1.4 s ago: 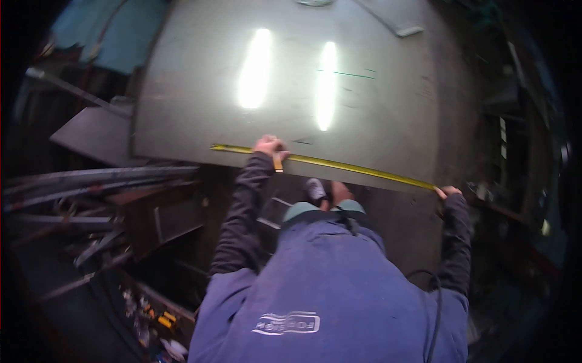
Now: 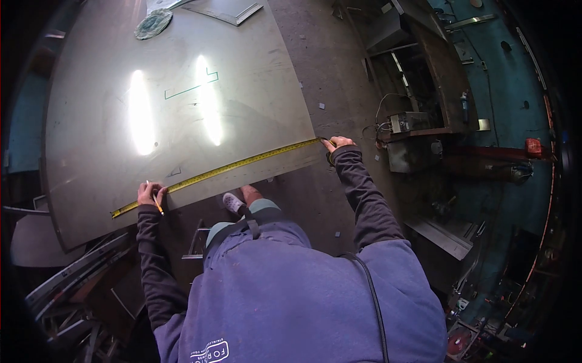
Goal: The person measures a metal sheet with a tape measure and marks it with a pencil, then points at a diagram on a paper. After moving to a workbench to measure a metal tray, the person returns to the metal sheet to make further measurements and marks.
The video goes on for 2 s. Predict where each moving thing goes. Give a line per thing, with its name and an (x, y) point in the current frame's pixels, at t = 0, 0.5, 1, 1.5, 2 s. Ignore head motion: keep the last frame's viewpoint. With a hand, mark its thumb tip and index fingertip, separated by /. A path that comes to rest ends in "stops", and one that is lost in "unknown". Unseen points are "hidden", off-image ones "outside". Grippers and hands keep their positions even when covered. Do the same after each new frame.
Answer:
yellow tape measure: (221, 170) (212, 157) (192, 105) (196, 103) (189, 104)
orange pencil: (156, 201) (148, 193) (118, 150) (118, 145) (115, 143)
left hand: (163, 189)/(158, 188) (153, 178)/(147, 177) (125, 136)/(120, 136) (127, 132)/(122, 131) (124, 130)/(119, 128)
right hand: (322, 141)/(331, 141) (313, 129)/(324, 130) (280, 78)/(294, 82) stops

